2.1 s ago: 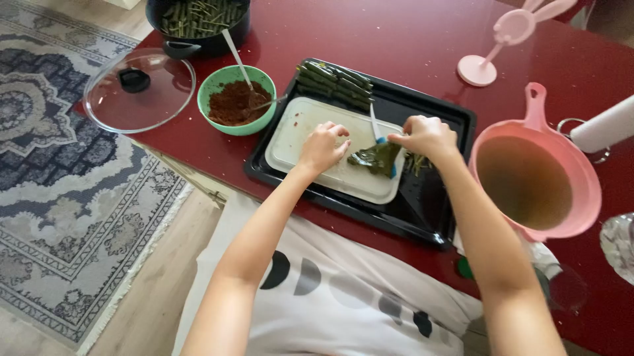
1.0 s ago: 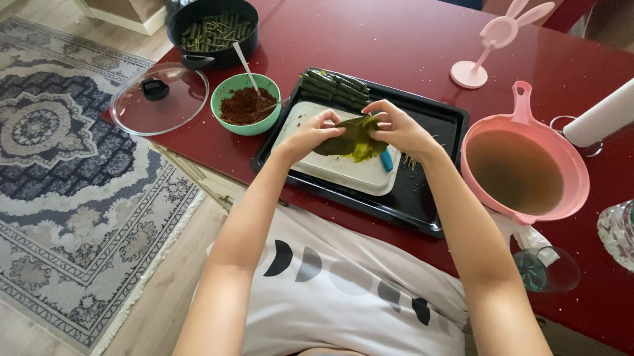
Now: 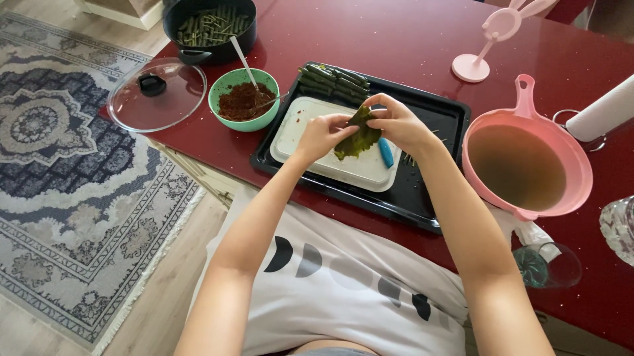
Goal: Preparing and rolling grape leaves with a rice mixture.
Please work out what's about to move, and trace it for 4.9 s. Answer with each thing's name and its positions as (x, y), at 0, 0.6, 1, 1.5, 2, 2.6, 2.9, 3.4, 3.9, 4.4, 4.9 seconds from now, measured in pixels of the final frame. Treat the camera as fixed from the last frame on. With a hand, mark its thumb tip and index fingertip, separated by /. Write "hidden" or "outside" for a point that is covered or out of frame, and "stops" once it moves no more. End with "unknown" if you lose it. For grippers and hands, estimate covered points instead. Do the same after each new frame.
green grape leaf: (358, 135) (354, 137) (356, 136) (345, 132) (335, 121) (330, 110) (330, 139) (322, 143) (328, 143) (325, 155) (322, 156)
left hand: (356, 129)/(355, 120) (348, 123)/(348, 122) (340, 116)/(340, 119) (320, 134)/(321, 124) (309, 114)/(304, 106) (304, 122)/(302, 125) (297, 160)/(305, 149) (299, 168)/(303, 151) (294, 148)/(292, 139) (294, 156)/(293, 143) (292, 158)/(290, 149)
right hand: (368, 122)/(363, 107) (365, 124)/(361, 111) (371, 116)/(367, 111) (367, 121)/(367, 111) (362, 113)/(360, 106) (356, 110)/(353, 108) (359, 154)/(355, 148) (328, 152)/(320, 142) (316, 160)/(309, 146) (314, 143)/(310, 136) (311, 136)/(313, 129)

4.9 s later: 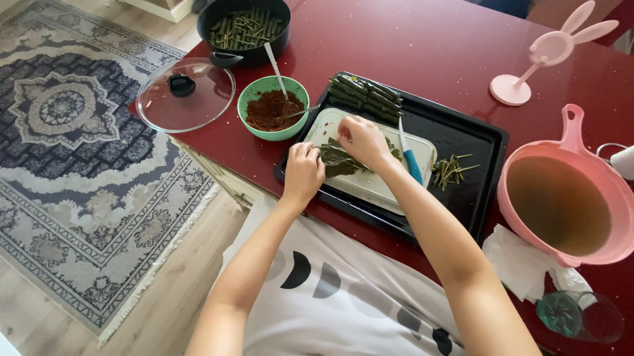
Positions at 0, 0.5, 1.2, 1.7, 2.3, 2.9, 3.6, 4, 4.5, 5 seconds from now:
green grape leaf: (349, 159) (350, 144) (350, 144) (350, 144) (350, 144) (350, 144) (350, 144) (350, 144) (370, 144) (367, 144)
small metal spoon: (301, 112) (295, 103) (253, 89) hidden hidden (260, 99) (285, 92) (357, 122) (385, 142) (385, 142)
left hand: (319, 159)/(317, 149) (269, 105)/(263, 94) (243, 111)/(233, 92) (241, 111)/(230, 91) (242, 110)/(230, 91) (244, 113)/(233, 92) (248, 112)/(235, 90) (320, 126)/(323, 101) (358, 162)/(370, 139) (356, 153)/(359, 144)
right hand: (339, 138)/(342, 131) (303, 107)/(319, 94) (272, 90)/(269, 89) (281, 93)/(277, 92) (275, 101)/(270, 101) (280, 97)/(278, 97) (315, 92)/(310, 93) (385, 119)/(378, 121) (402, 139)/(396, 141) (401, 139)/(394, 141)

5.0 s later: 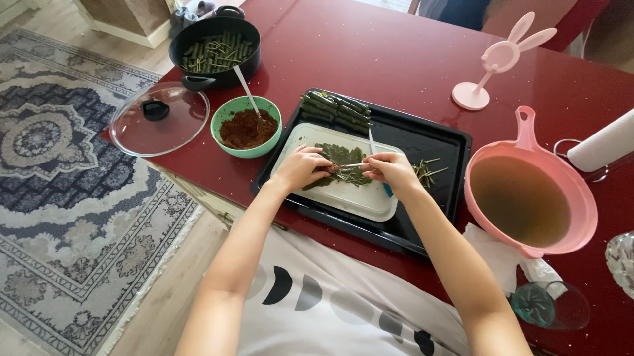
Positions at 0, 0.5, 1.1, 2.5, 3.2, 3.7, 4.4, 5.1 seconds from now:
small metal spoon: (352, 165) (357, 165) (364, 164) (362, 167) (363, 166) (361, 165) (376, 166) (376, 170)
left hand: (328, 176)/(330, 166) (335, 171)/(334, 159) (344, 173)/(343, 159) (326, 175)/(328, 160) (325, 177)/(324, 159) (325, 177)/(324, 160) (333, 180)/(334, 152) (336, 180)/(340, 154)
right hand: (370, 158)/(364, 161) (378, 157)/(371, 160) (388, 156)/(383, 160) (387, 160)/(382, 163) (392, 157)/(387, 162) (385, 155)/(381, 161) (403, 156)/(398, 162) (404, 159)/(399, 164)

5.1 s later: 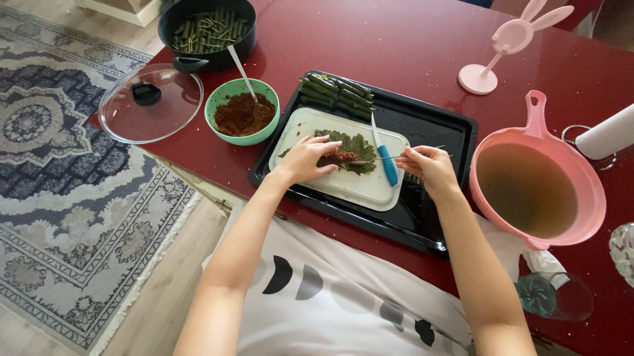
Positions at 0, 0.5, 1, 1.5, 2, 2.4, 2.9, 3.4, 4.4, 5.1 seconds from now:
green grape leaf: (341, 151) (335, 153) (330, 153) (327, 155) (330, 155) (330, 155) (332, 155) (332, 155) (313, 161) (313, 161)
small metal spoon: (378, 159) (355, 160) (342, 163) (345, 152) (339, 155) (340, 156) (351, 159) (367, 157) (285, 122) (242, 123)
left hand: (337, 169)/(341, 142) (314, 168)/(314, 144) (308, 166)/(309, 149) (297, 152)/(287, 148) (299, 149)/(292, 145) (300, 151)/(291, 142) (302, 152)/(293, 146) (307, 150)/(295, 145) (262, 150)/(254, 151) (206, 146)/(197, 137)
right hand: (408, 148)/(403, 153) (382, 158)/(375, 155) (366, 163)/(360, 159) (368, 154)/(362, 150) (362, 162)/(356, 156) (362, 162)/(357, 157) (374, 164)/(368, 159) (393, 163)/(386, 159) (310, 121)/(305, 119) (251, 115)/(246, 114)

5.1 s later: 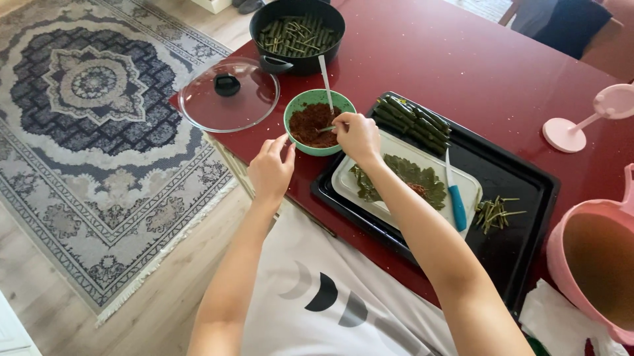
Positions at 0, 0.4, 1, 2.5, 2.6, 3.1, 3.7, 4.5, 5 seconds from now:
green grape leaf: (398, 182) (398, 182) (406, 186) (403, 181) (405, 181) (420, 184) (422, 186) (412, 186) (406, 179)
small metal spoon: (328, 129) (354, 131) (428, 183) (458, 202) (459, 203) (470, 197) (439, 157) (341, 134) (341, 134)
left hand: (293, 144)/(286, 133) (300, 145)/(294, 139) (366, 174)/(360, 175) (370, 173)/(359, 169) (373, 172)/(363, 171) (403, 173)/(396, 172) (402, 185)/(404, 177) (383, 183)/(387, 177) (387, 185)/(395, 169)
right hand: (340, 123)/(334, 121) (381, 129)/(376, 126) (456, 192)/(450, 187) (485, 217)/(483, 210) (487, 219)/(483, 212) (499, 214)/(496, 207) (471, 176)/(464, 168) (415, 159)/(416, 157) (397, 187)/(401, 176)

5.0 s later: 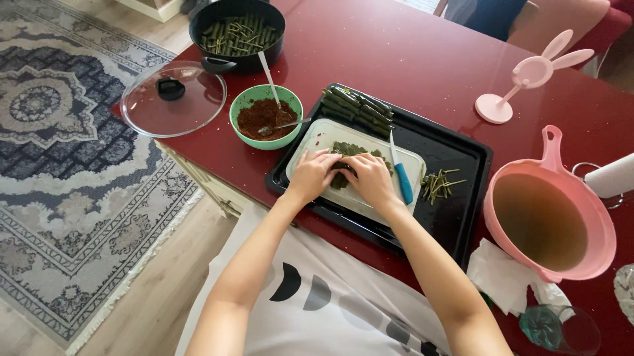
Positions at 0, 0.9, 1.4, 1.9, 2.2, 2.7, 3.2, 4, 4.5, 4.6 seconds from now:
green grape leaf: (350, 162) (364, 167) (361, 168) (357, 169) (359, 170) (357, 168) (356, 170) (360, 169) stops
left hand: (334, 171)/(339, 155) (349, 177)/(357, 169) (349, 179)/(360, 169) (345, 175)/(357, 165) (347, 176)/(349, 168) (346, 182)/(351, 167) (321, 179)/(336, 175) (330, 184)/(348, 181) (340, 172)/(345, 167) (341, 171)/(346, 165)
right hand: (342, 171)/(344, 161) (385, 173)/(398, 172) (379, 168)/(384, 166) (374, 171)/(374, 165) (378, 183)/(376, 175) (374, 185)/(375, 167) (390, 190)/(383, 179) (393, 184)/(372, 165) (380, 194)/(372, 162) (371, 194)/(372, 164)

